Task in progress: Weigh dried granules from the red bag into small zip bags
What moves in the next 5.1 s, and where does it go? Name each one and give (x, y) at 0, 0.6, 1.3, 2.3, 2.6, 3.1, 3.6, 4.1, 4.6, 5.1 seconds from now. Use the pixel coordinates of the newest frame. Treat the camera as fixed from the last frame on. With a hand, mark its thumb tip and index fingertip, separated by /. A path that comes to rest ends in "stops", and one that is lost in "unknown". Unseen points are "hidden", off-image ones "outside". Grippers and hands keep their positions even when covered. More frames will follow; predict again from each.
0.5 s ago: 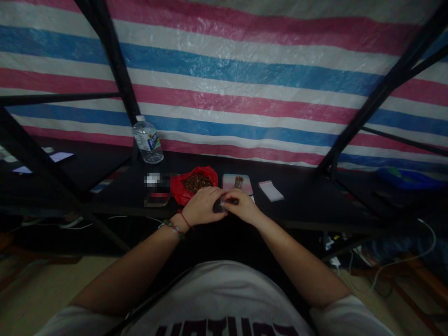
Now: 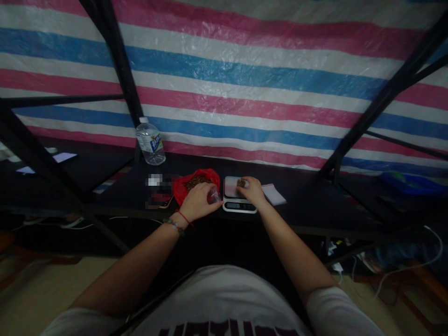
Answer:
small clear measuring cup: (242, 184) (235, 194) (238, 191) (206, 187) (203, 188) (207, 191) (203, 191) (204, 184) stops
small clear zip bag: (214, 196) (222, 200) (218, 198) (183, 196) (185, 196) (182, 199) (182, 198) (181, 197) (181, 197) (183, 193)
left hand: (223, 203)/(218, 188) (229, 208)/(225, 190) (227, 203)/(224, 189) (194, 187)/(191, 192) (195, 182)/(194, 185) (197, 192)/(192, 197) unknown
right hand: (239, 188)/(241, 180) (231, 202)/(229, 185) (238, 198)/(234, 177) (207, 192)/(201, 190) (204, 195)/(198, 189) (210, 198)/(204, 193) (204, 197)/(199, 191) (206, 191)/(202, 181) (203, 190)/(198, 188) (204, 192)/(198, 183)

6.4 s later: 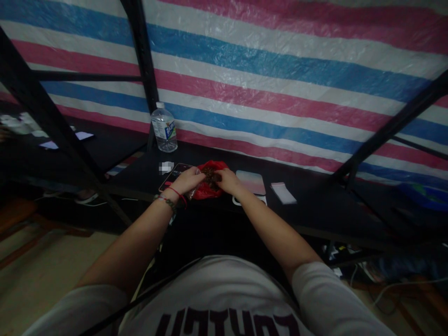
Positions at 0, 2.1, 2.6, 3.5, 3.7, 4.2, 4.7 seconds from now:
small clear measuring cup: (216, 177) (217, 174) (218, 174) (251, 175) (252, 180) (254, 182) (256, 180)
small clear zip bag: (194, 188) (197, 184) (197, 185) (212, 184) (217, 187) (226, 194) (230, 194)
left hand: (206, 176)/(202, 178) (208, 172)/(204, 173) (207, 174)/(204, 174) (222, 177)/(217, 171) (226, 181)/(223, 173) (234, 194)/(231, 187) (239, 199)/(236, 185)
right hand: (218, 182)/(212, 176) (214, 181)/(213, 171) (216, 179)/(215, 169) (247, 179)/(251, 172) (249, 183)/(254, 175) (258, 179)/(255, 177) (224, 215)/(225, 199)

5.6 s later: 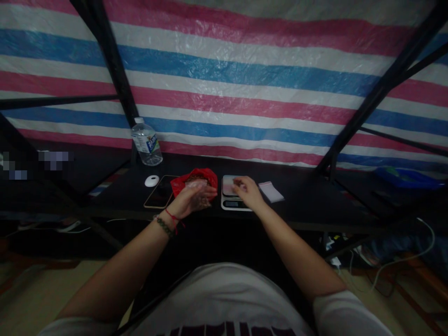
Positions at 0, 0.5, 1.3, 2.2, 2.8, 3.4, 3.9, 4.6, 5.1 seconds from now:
small clear measuring cup: (238, 185) (222, 181) (205, 181) (237, 184) (237, 184) (237, 184) (237, 184) (237, 184) (240, 183)
small clear zip bag: (200, 193) (185, 186) (187, 190) (197, 191) (224, 212) (229, 198) (229, 195) (217, 201) (205, 199)
left hand: (205, 187)/(210, 188) (195, 181)/(192, 178) (196, 182)/(192, 178) (204, 187)/(203, 181) (229, 218)/(232, 203) (218, 200)/(218, 191) (216, 193)/(213, 182) (226, 210)/(224, 198) (212, 194)/(213, 187)
right hand: (232, 188)/(232, 182) (220, 187)/(218, 172) (205, 185)/(207, 175) (240, 182)/(244, 170) (226, 209)/(223, 216) (238, 201)/(229, 195) (239, 199)/(231, 187) (234, 195)/(231, 197) (239, 184)/(241, 176)

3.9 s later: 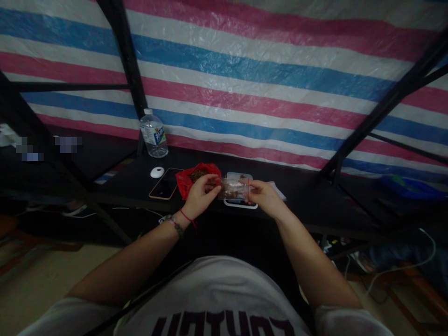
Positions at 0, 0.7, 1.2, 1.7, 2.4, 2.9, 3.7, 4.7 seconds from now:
small clear measuring cup: (243, 179) (243, 179) (244, 181) (238, 183) (235, 195) (241, 186) (239, 184) (241, 180)
small clear zip bag: (234, 190) (222, 196) (210, 192) (219, 194) (226, 200) (216, 202) (214, 205) (231, 201)
left hand: (221, 188)/(219, 177) (230, 205)/(229, 193) (218, 188)/(218, 182) (227, 200)/(225, 190) (233, 212)/(232, 196) (227, 200)/(227, 192) (214, 190)/(228, 197) (234, 209)/(234, 203)
right hand: (244, 196)/(236, 183) (238, 191)/(235, 193) (243, 181)/(246, 173) (234, 192)/(235, 174) (235, 201)/(227, 186) (241, 193)/(234, 179) (229, 200)/(225, 192) (239, 193)/(239, 194)

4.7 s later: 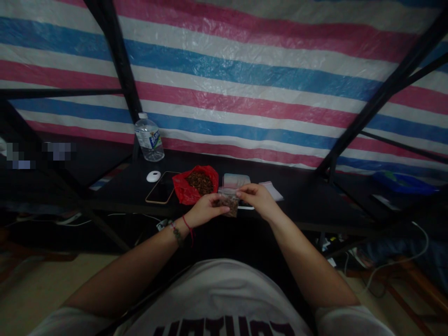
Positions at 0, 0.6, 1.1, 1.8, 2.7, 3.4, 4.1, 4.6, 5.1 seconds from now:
small clear zip bag: (228, 203) (227, 202) (228, 202) (230, 210) (230, 203) (227, 204) (262, 172) (253, 170) (258, 174)
left hand: (231, 210)/(231, 205) (222, 193)/(221, 195) (221, 193)/(219, 196) (227, 204)/(228, 202) (222, 196)/(222, 197) (222, 197)/(223, 197) (205, 189)/(209, 187) (197, 186)/(199, 183) (207, 182)/(204, 174)
right hand: (235, 195)/(236, 195) (234, 195)/(234, 196) (235, 194)/(235, 195) (229, 203)/(228, 205) (235, 196)/(238, 198) (231, 197)/(231, 193) (264, 172)/(267, 173) (247, 169)/(248, 165) (239, 181)/(239, 171)

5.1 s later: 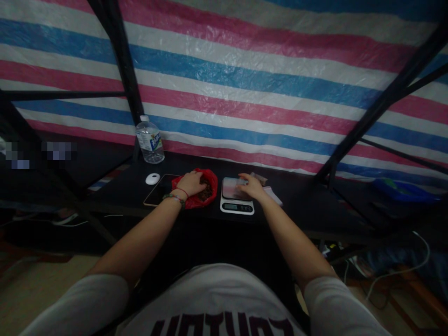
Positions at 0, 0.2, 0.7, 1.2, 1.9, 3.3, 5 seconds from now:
small clear measuring cup: (241, 185) (244, 182) (210, 189) (201, 187) (202, 182) (204, 183) (239, 188)
left hand: (206, 185)/(203, 178) (207, 187)/(205, 183) (204, 196)/(205, 191) (199, 195)/(197, 191) (199, 184)/(200, 177) (200, 197)/(198, 195) (198, 189)/(200, 187)
right hand: (238, 185)/(239, 175) (241, 183)/(241, 176) (211, 191)/(207, 186) (205, 187)/(202, 187) (199, 191)/(197, 180) (201, 189)/(202, 180) unknown

